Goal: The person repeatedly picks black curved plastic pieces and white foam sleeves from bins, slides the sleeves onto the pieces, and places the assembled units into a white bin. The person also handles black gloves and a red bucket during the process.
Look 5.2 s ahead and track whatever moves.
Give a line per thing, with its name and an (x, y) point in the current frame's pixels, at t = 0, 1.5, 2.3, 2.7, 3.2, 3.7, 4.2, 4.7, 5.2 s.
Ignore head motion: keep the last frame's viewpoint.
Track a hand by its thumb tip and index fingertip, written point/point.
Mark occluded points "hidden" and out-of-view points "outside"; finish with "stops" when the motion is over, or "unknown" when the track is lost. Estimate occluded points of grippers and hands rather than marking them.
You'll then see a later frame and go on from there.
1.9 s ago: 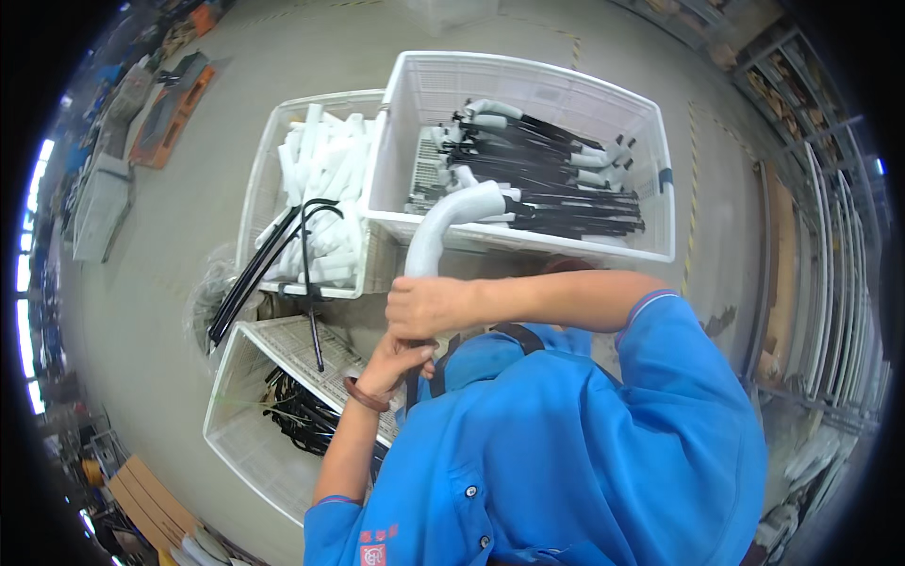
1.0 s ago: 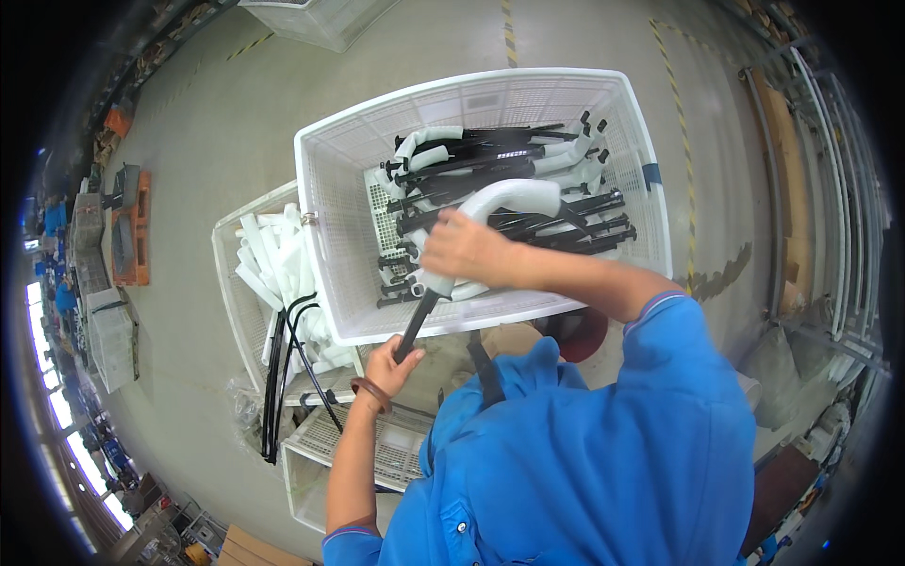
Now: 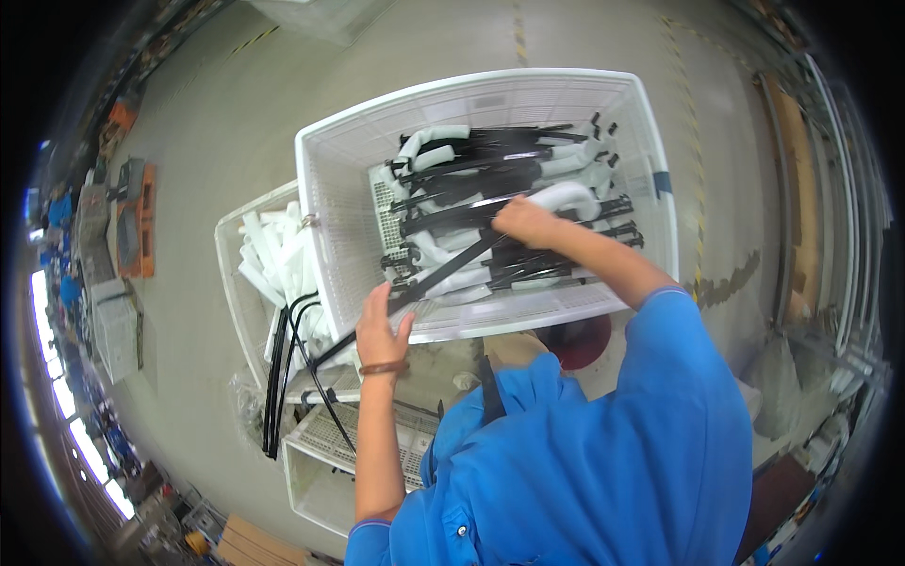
black curved tube: (310, 365) (323, 353) (340, 437) (468, 397) (455, 409) (477, 385) (505, 388) (524, 404) (551, 425)
black foam grip: hidden hidden hidden hidden hidden (585, 331) (630, 370) (656, 399) (664, 437)
left hand: (408, 317)/(386, 288) (486, 493)/(490, 490) (292, 494)/(296, 475) (477, 411)/(470, 415) (443, 416)/(443, 413) (484, 379)/(480, 384) (546, 419)/(532, 415) (588, 468)/(572, 458) (600, 486)/(585, 471)
right hand: (517, 234)/(507, 229) (319, 387)/(325, 393) (454, 418)/(445, 406) (566, 367)/(564, 361) (542, 324)/(552, 315) (588, 339)/(590, 327) (638, 394)/(642, 377) (671, 405)/(672, 396) (653, 437)/(654, 436)

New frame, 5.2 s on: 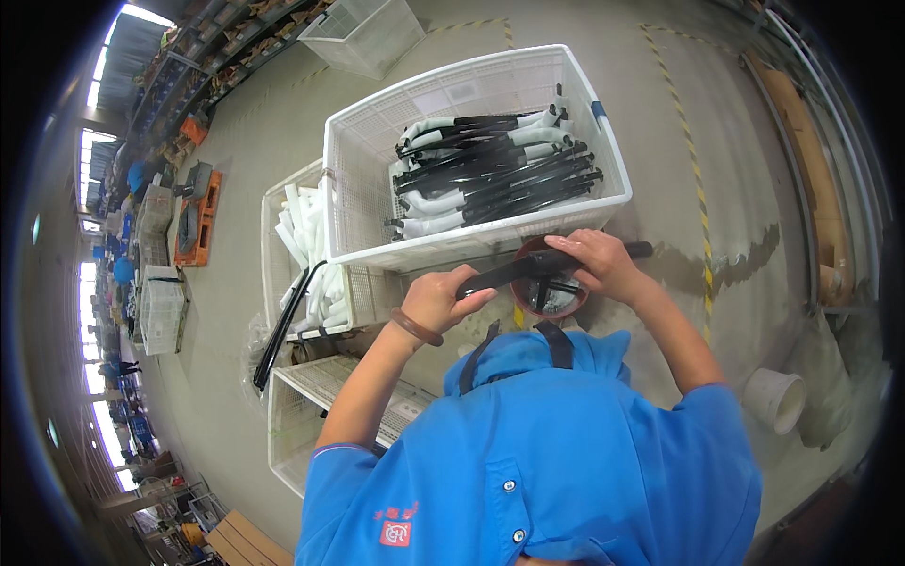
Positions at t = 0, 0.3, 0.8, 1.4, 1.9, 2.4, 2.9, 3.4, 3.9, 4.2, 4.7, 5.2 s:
black curved tube: (472, 286) (466, 308) (464, 299) (432, 313) (479, 349) (432, 380) (330, 390) (316, 417) (314, 397) (279, 395) (286, 408) (287, 430)
black foam grip: (583, 258) (555, 281) (542, 264) (505, 188) (494, 271) (432, 250) (295, 306) (295, 393) (309, 383) (266, 375) (263, 373) (258, 391)
white foam sleeve: hidden hidden hidden hidden hidden hidden hidden hidden (360, 277) (294, 279) (275, 293) (240, 325)
left hand: (490, 297)/(474, 283) (485, 318)/(468, 302) (499, 327)/(460, 276) (447, 342)/(455, 319) (505, 346)/(498, 360) (453, 350)/(451, 354) (334, 370)/(333, 371) (308, 417)/(320, 408) (309, 402)/(320, 392) (274, 398)/(284, 387) (284, 407)/(296, 405) (280, 425)/(296, 423)
right hand: (575, 269)/(555, 238) (562, 298)/(537, 279) (493, 312)/(483, 284) (546, 193)/(529, 169) (512, 266)/(496, 264) (440, 316)/(434, 309) (316, 356)/(313, 353) (325, 296)/(321, 293) (361, 293)/(358, 298) (299, 290)/(284, 291) (279, 322)/(263, 317) (260, 337)/(223, 346)

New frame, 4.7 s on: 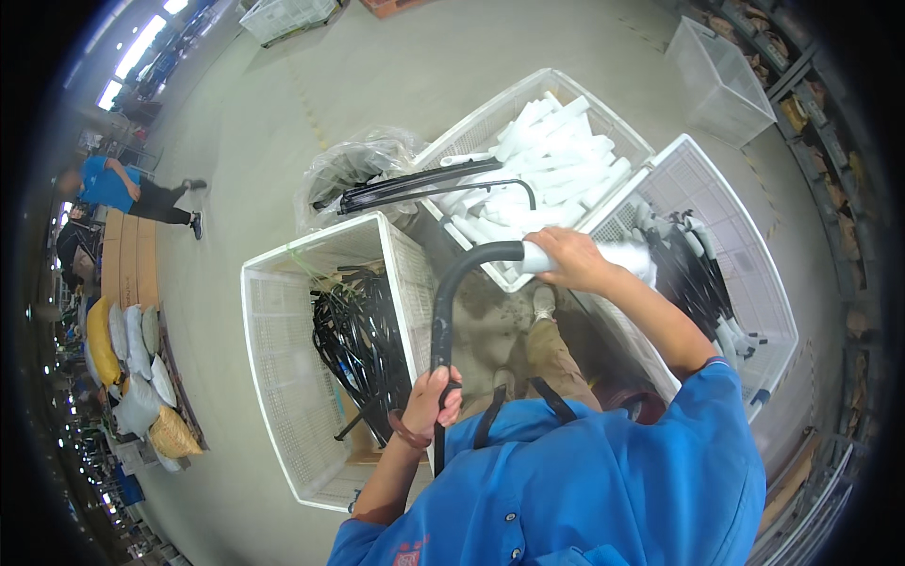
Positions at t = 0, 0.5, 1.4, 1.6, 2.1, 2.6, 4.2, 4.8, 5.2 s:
black curved tube: (440, 368) (472, 453) (587, 510) (584, 467) (612, 380) (696, 319) hidden hidden hidden
black foam grip: (447, 286) (491, 379) hidden hidden hidden hidden hidden hidden hidden
white foam sleeve: (587, 259) (617, 330) (677, 436) (683, 400) (707, 383) (760, 368) hidden hidden hidden
black curved tube: (445, 190) (445, 190) (445, 190) (445, 190) (445, 190) (445, 190) (436, 201) (423, 263) (476, 289)
left hand: (441, 367)/(457, 379) (478, 447)/(490, 451) (616, 509)/(615, 487) (597, 480)/(596, 474) (582, 388)/(588, 371) (553, 340)/(548, 322) (470, 477)/(472, 480) (400, 412)/(401, 408) (463, 242)/(463, 248)
right hand: (541, 274)/(531, 242) (592, 348)/(571, 318) (657, 446)/(662, 442) (600, 467)/(601, 463) (662, 379)/(661, 376) (738, 357)/(738, 342) (419, 200)/(413, 201) (409, 286)/(411, 294) (464, 388)/(470, 380)

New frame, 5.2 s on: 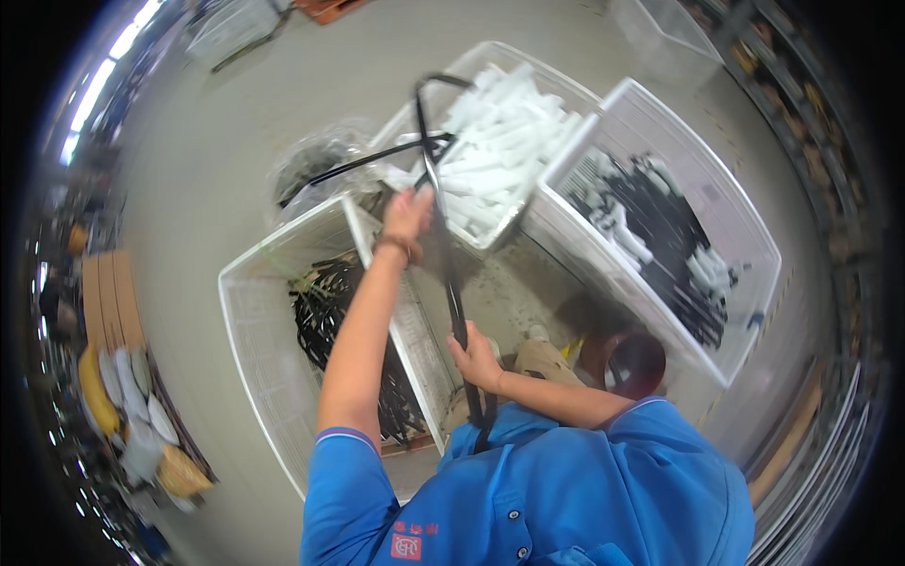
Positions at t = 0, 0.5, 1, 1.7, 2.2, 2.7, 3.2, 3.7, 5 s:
black curved tube: (443, 233) (601, 313) (624, 335) (640, 350) (709, 384) (712, 400) (706, 406) (704, 418) (670, 458)
black foam grip: hidden hidden hidden (656, 378) (727, 404) (748, 414) (740, 418) (727, 427) (702, 410)
left hand: (423, 191)/(424, 199) (563, 297)/(559, 299) (581, 349)/(564, 342) (618, 348)/(609, 353) (693, 385)/(682, 379) (705, 405)/(693, 394) (698, 411)/(685, 400) (698, 431)/(694, 405) (683, 464)/(674, 459)
right hand: (450, 339)/(454, 331) (592, 374)/(591, 369) (604, 357)/(602, 357) (658, 393)/(661, 387) (721, 413)/(733, 401) (740, 420)/(754, 409) (723, 422)/(735, 397) (701, 429)/(705, 409) (710, 413)/(710, 405)

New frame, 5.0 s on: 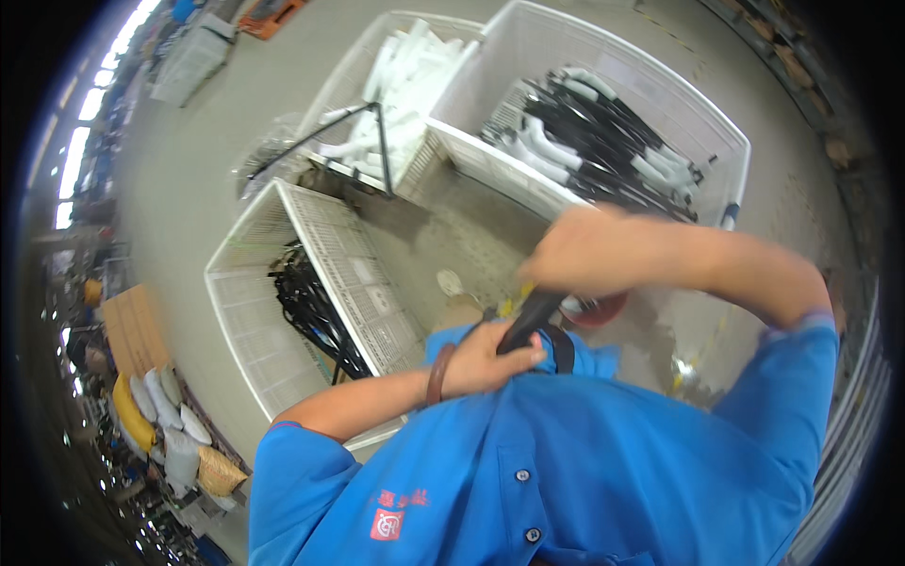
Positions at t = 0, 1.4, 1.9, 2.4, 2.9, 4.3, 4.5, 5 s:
black curved tube: (506, 347) (322, 233) (306, 199) (298, 198) (339, 225) (568, 145) (599, 151) hidden
black foam grip: (554, 283) (315, 206) (300, 170) (296, 135) (350, 176) hidden hidden hidden
white foam sleeve: hidden (434, 104) (421, 82) (389, 67) (396, 100) (685, 187) (690, 183) hidden
left hand: (539, 359)/(534, 354) (329, 228)/(335, 232) (315, 192)/(319, 194) (311, 185)/(313, 192) (359, 214)/(358, 223) (382, 175)/(375, 166) (365, 251)/(358, 250) (414, 299)/(411, 300)
right hand: (570, 287)/(566, 276) (422, 108)/(420, 105) (420, 89)/(409, 84) (387, 81)/(369, 63) (373, 124)/(347, 113) (642, 175)/(640, 159) (665, 182)/(666, 163) (427, 174)/(430, 170)

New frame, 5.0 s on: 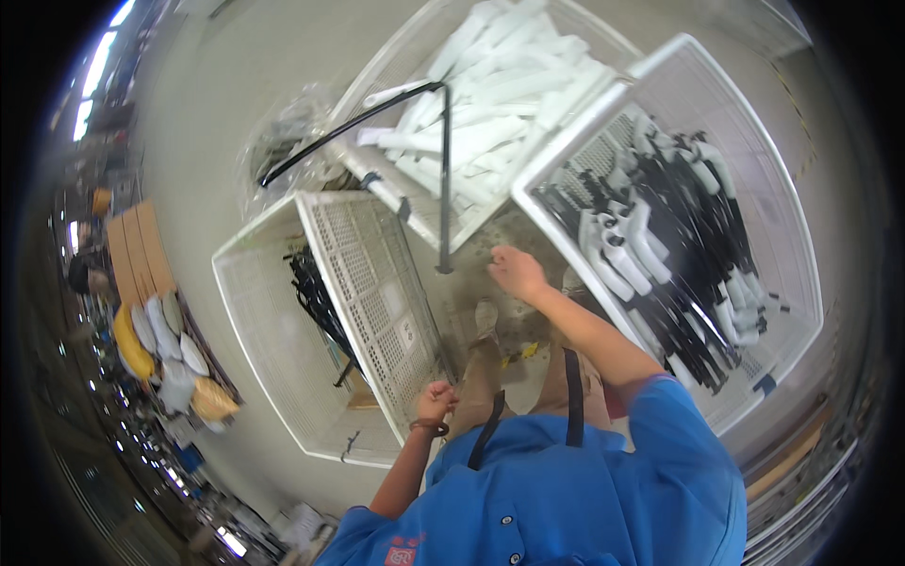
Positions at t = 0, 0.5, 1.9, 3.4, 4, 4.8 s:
black curved tube: (445, 177) (456, 170) (520, 366) (606, 490) (604, 485) (595, 502)
black foam grip: hidden hidden hidden (652, 534) (634, 538) (612, 536)
left hand: (448, 390)/(445, 386) (412, 430)/(412, 427) (540, 394)/(518, 386) (612, 540)/(596, 529) (604, 535)/(589, 522) (597, 546)/(586, 527)
right hand: (497, 263)/(503, 251) (448, 229)/(455, 236) (592, 355)/(593, 350) (648, 534)/(657, 539) (625, 538)/(643, 536) (594, 544)/(615, 530)

